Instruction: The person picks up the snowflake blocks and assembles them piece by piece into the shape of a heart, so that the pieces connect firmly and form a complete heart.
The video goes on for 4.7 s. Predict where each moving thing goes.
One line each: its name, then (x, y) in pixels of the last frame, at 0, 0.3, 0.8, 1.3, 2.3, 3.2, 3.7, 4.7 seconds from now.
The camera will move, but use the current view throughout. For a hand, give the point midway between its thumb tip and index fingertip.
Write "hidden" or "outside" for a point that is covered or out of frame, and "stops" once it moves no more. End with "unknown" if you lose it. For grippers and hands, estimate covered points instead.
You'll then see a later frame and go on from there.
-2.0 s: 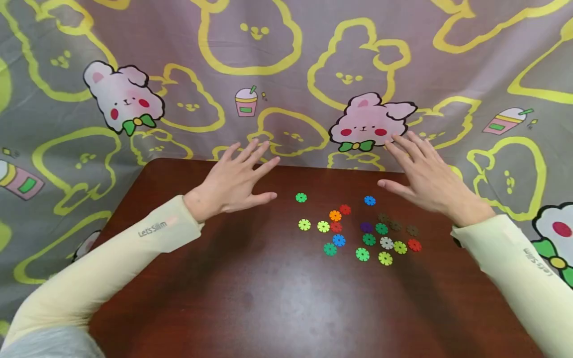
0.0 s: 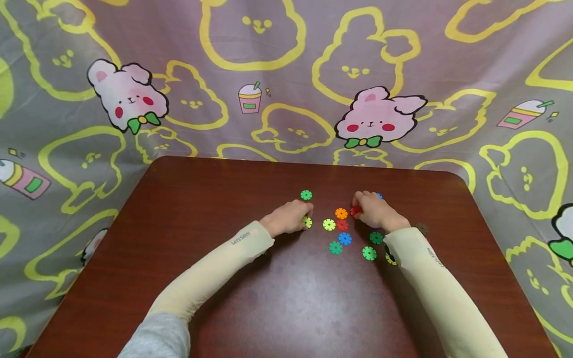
yellow snowflake block: (307, 222) (305, 213) (300, 188) (306, 189) (307, 193) (299, 198) (300, 204) (304, 206)
red snowflake block: (355, 211) (358, 213) (341, 193) (325, 191) (320, 194) (333, 202) (355, 219) hidden
left hand: (307, 223) (306, 210) (302, 188) (308, 187) (309, 191) (300, 196) (301, 204) (305, 206)
right hand: (355, 213) (359, 212) (340, 195) (325, 191) (318, 196) (333, 203) (356, 219) (346, 237)

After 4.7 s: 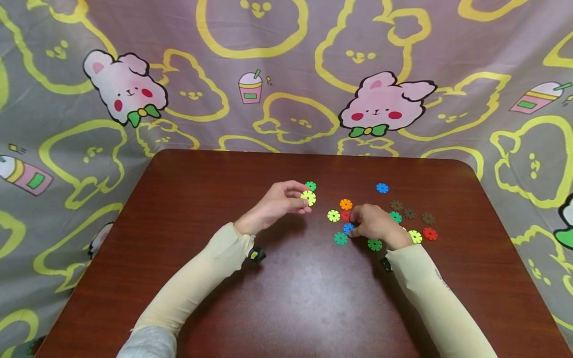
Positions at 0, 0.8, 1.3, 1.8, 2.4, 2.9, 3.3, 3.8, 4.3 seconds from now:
blue snowflake block: (349, 229) (342, 218) (328, 202) (325, 200) (323, 201) (323, 200) stops
right hand: (351, 230) (343, 218) (329, 202) (326, 202) (323, 206) (324, 204) (333, 198) (380, 190) (397, 209)

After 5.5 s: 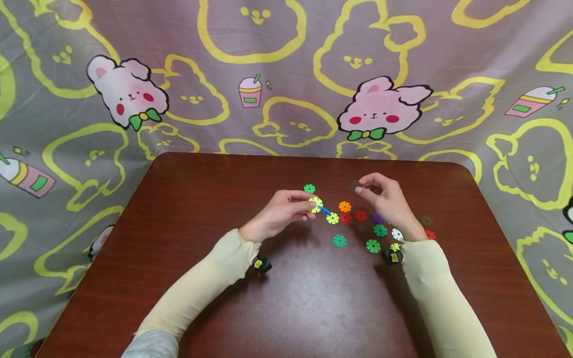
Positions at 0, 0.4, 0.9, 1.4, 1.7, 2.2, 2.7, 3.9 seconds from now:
blue snowflake block: (325, 211) (324, 214) (321, 216) (318, 220) (320, 218) (327, 216) (326, 209) (325, 202)
brown snowflake block: (355, 187) (333, 194) (326, 199) (324, 202) (324, 202) (326, 198) (316, 195) hidden
right hand: (358, 187) (335, 197) (330, 203) (326, 205) (327, 204) (332, 199) (357, 193) (362, 216)

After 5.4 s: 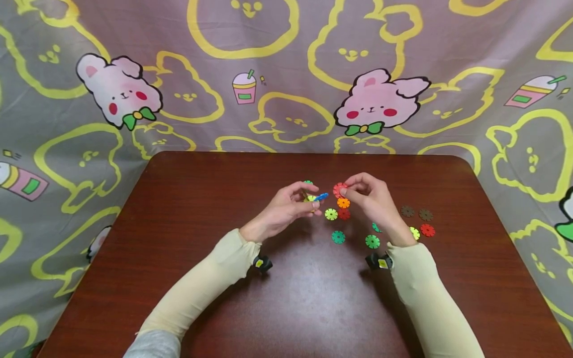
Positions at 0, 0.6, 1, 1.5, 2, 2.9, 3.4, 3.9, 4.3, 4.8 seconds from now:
yellow snowflake block: (312, 200) (315, 201) (315, 202) (313, 202) (314, 205) (308, 211) stops
red snowflake block: (340, 190) (337, 191) (333, 194) (331, 192) (331, 193) (352, 215) (351, 223) stops
teal snowflake block: (338, 237) (338, 237) (338, 237) (338, 237) (338, 237) (338, 237) (338, 237) (338, 236) (338, 235) (335, 203)
right hand: (343, 189) (340, 189) (336, 191) (334, 190) (332, 190) (349, 213) (353, 221) (338, 236) (338, 236) (334, 201)

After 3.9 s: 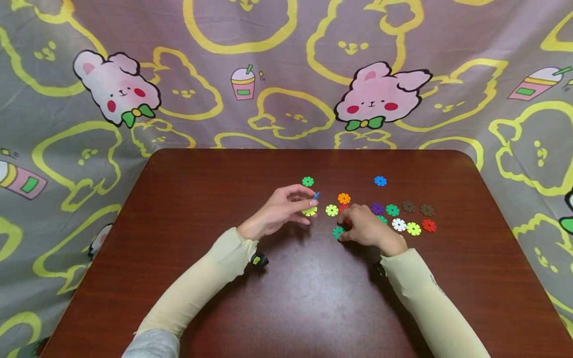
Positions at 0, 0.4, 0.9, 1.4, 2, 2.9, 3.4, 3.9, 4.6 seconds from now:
teal snowflake block: (338, 233) (338, 231) (334, 200) (332, 197) (332, 197) stops
right hand: (339, 233) (338, 233) (334, 197) (331, 193) (331, 194) (327, 196) (327, 196) (348, 198) (373, 238)

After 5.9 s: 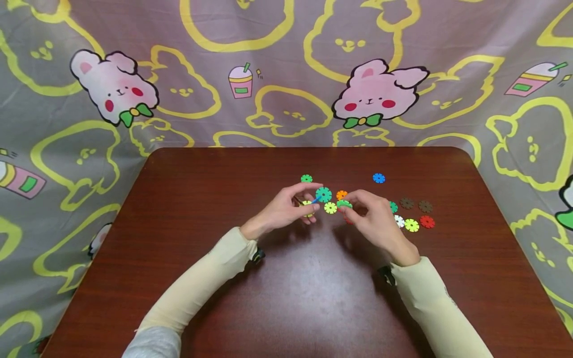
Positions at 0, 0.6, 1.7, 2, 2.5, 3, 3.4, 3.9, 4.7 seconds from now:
green snowflake block: (345, 205) (337, 201) (333, 200) (332, 197) (333, 198) (333, 196) (333, 193) (337, 193) (332, 193)
right hand: (342, 209) (336, 204) (332, 204) (333, 202) (335, 202) (333, 200) (332, 198) (335, 197) (337, 196)

